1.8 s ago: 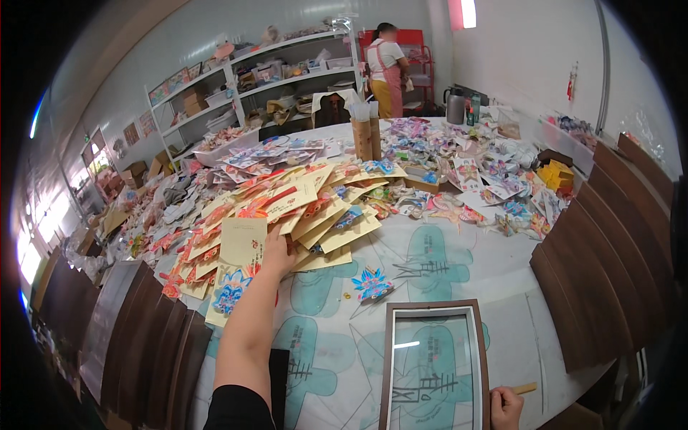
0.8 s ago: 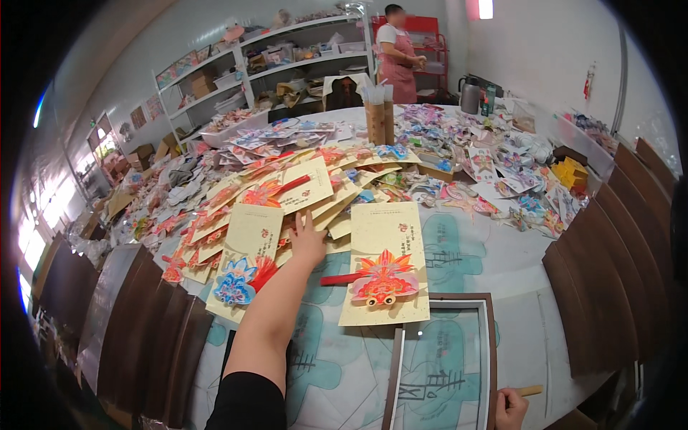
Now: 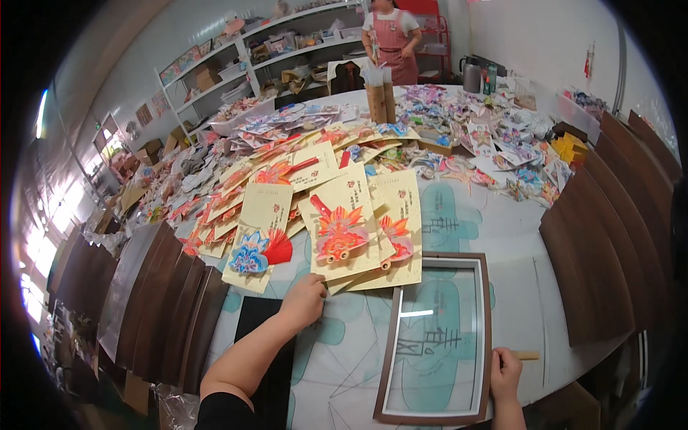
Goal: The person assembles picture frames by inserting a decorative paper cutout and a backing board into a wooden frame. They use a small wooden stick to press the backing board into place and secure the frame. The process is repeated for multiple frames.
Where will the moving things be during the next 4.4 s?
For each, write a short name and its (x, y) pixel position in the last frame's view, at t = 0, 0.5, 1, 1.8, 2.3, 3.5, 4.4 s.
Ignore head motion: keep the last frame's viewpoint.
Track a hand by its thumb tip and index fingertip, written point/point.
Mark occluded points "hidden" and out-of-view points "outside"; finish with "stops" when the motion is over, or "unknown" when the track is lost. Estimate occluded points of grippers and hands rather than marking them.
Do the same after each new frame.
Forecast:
cream card with red goldfish cutout and tassel: (342, 223) (381, 235) (247, 371) (314, 425) (337, 381) (374, 360) (318, 401)
cream card with orange goldfish cutout: (344, 242) (322, 232) stops
small flat wooden stick: (521, 355) (525, 356) (529, 363) (513, 370) stops
left hand: (321, 301)/(328, 289) (359, 259)/(362, 254) (153, 342)/(154, 331) (264, 371)/(289, 360) (281, 399)/(274, 369) (231, 428)/(205, 414) outside/(264, 404)
right hand: (496, 354)/(494, 355) (495, 350)/(493, 350) (491, 346)/(489, 343) (371, 423)/(356, 407) (382, 408)/(376, 384) (410, 390)/(410, 365) (355, 429)/(347, 404)

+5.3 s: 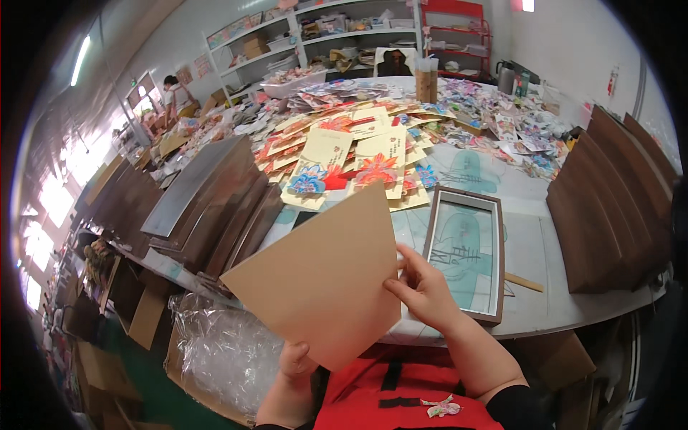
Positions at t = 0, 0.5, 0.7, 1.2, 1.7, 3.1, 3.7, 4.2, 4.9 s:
cream card with red goldfish cutout and tassel: (323, 277) (463, 285) (476, 275) (463, 254) (463, 250) (461, 263) (458, 264) (462, 258) (462, 258)
black backing board: (305, 218) (305, 218) (305, 218) (305, 218) (305, 218) (305, 218) (314, 262) (312, 265) (382, 237)
left hand: (299, 351)/(313, 312) (360, 307)/(360, 282) (363, 304)/(363, 287) (365, 307)/(368, 294) (367, 308)/(369, 296) (381, 335)/(383, 314) (282, 311)/(265, 295) (270, 312)/(251, 293) (333, 316)/(335, 300)
right hand: (390, 283)/(392, 249) (516, 293)/(516, 265) (521, 274)/(520, 256) (502, 246)/(500, 234) (499, 241)/(499, 231) (469, 283)/(476, 259) (459, 250)/(461, 229) (487, 316)/(489, 300) (461, 320)/(449, 296)

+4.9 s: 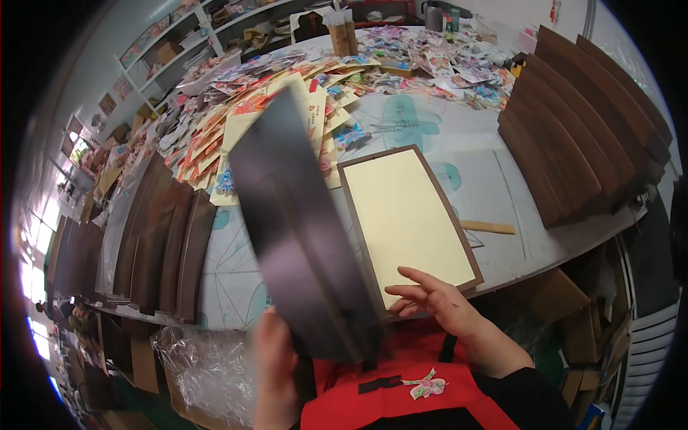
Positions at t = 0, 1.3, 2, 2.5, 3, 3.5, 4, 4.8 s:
black backing board: (301, 231) (403, 227) stops
small flat wooden stick: (487, 227) (487, 227) (487, 227) (487, 227) (495, 228) (465, 192) (389, 158) (377, 167)
left hand: (284, 324)/(283, 304) (393, 301)/(366, 259) (384, 309)/(358, 265) (408, 275)/(399, 244) (410, 280)/(404, 251) (413, 280)/(405, 251) stops
right hand: (422, 299)/(404, 270) (446, 260)/(456, 227) (439, 286)/(437, 262) (425, 222)/(422, 203) (462, 222)/(463, 215) (457, 185)/(456, 183) (387, 165)/(382, 158) (379, 174)/(373, 167)

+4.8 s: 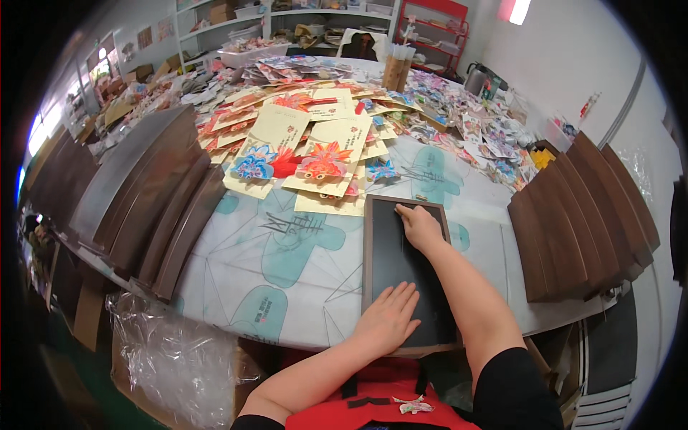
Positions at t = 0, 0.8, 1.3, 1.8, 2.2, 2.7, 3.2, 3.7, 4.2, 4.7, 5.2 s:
small flat wooden stick: (402, 210) (379, 222) (451, 240) (449, 244) (443, 237) (376, 308) (381, 306) (461, 291) (454, 285) (459, 337) (455, 339)
left hand: (416, 322)/(414, 293) (416, 322)/(415, 293) (416, 320)/(415, 292) (417, 323)/(415, 295) (415, 323)/(415, 298) (401, 357)/(409, 341) (401, 358)/(410, 341) (408, 357)/(415, 341) (406, 357)/(415, 341) (430, 354)/(443, 327) (431, 355)/(441, 329)
right hand: (401, 216)/(396, 207) (388, 230)/(375, 219) (444, 223)/(441, 213) (451, 243)/(450, 242) (438, 250)/(442, 238) (390, 312)/(377, 299) (395, 314)/(383, 301) (463, 286)/(463, 278) (447, 302)/(451, 280) (459, 333)/(462, 334) (452, 341)/(458, 340)

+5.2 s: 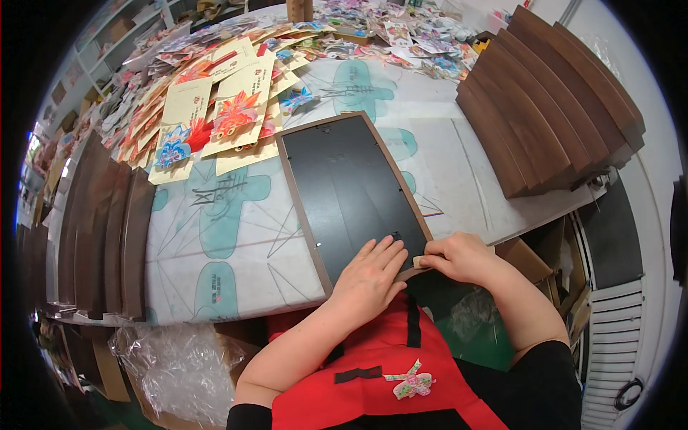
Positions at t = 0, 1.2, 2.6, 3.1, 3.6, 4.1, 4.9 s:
brown wooden picture frame with glass: (353, 199) (354, 204) (358, 204) (360, 203) (360, 203) (349, 206) (349, 218)
black backing board: (353, 199) (354, 204) (358, 204) (360, 203) (360, 203) (348, 206) (347, 216)
small flat wooden stick: (421, 261) (446, 180) stops
left hand: (403, 284)/(405, 251) (318, 244)/(296, 212) (322, 248)/(301, 214) (323, 245)/(302, 213) (324, 245)/(301, 213) (325, 248)/(302, 217) (318, 260)/(298, 227)
right hand: (423, 262)/(431, 260) (415, 259)/(421, 208) (404, 193)/(401, 178) (384, 146)/(378, 140) (378, 146)/(379, 141) (327, 133)/(333, 124) (386, 306)/(353, 265)

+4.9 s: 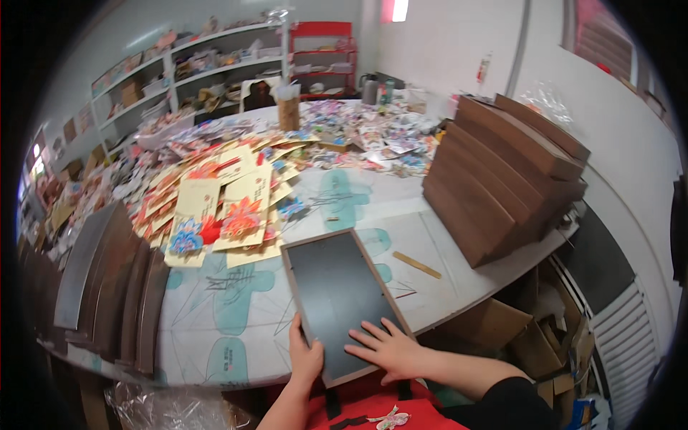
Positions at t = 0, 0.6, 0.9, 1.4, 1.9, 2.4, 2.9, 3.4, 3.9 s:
brown wooden picture frame with glass: (344, 303) (410, 247) (369, 263) (332, 280) (324, 281) (328, 280) (331, 264) (403, 202) (571, 108)
cream card with red goldfish cutout and tassel: hidden (408, 247) (369, 265) (333, 283) (322, 282) (329, 283) (329, 265) (403, 205) (577, 101)
left hand: (320, 338)/(303, 311) (292, 373)/(292, 362) (326, 328)/(318, 311) (244, 279)/(200, 267) (379, 332)/(370, 287) (281, 258)/(245, 228) (380, 342)/(344, 303) (305, 334)/(288, 306) (271, 354)/(266, 336)
right hand: (380, 372)/(350, 339) (461, 288)/(457, 267) (450, 311)/(433, 287) (412, 347)/(389, 312) (413, 342)/(390, 309) (415, 343)/(392, 310) (405, 329)/(388, 292) (487, 283)/(467, 253) (629, 156)/(615, 148)

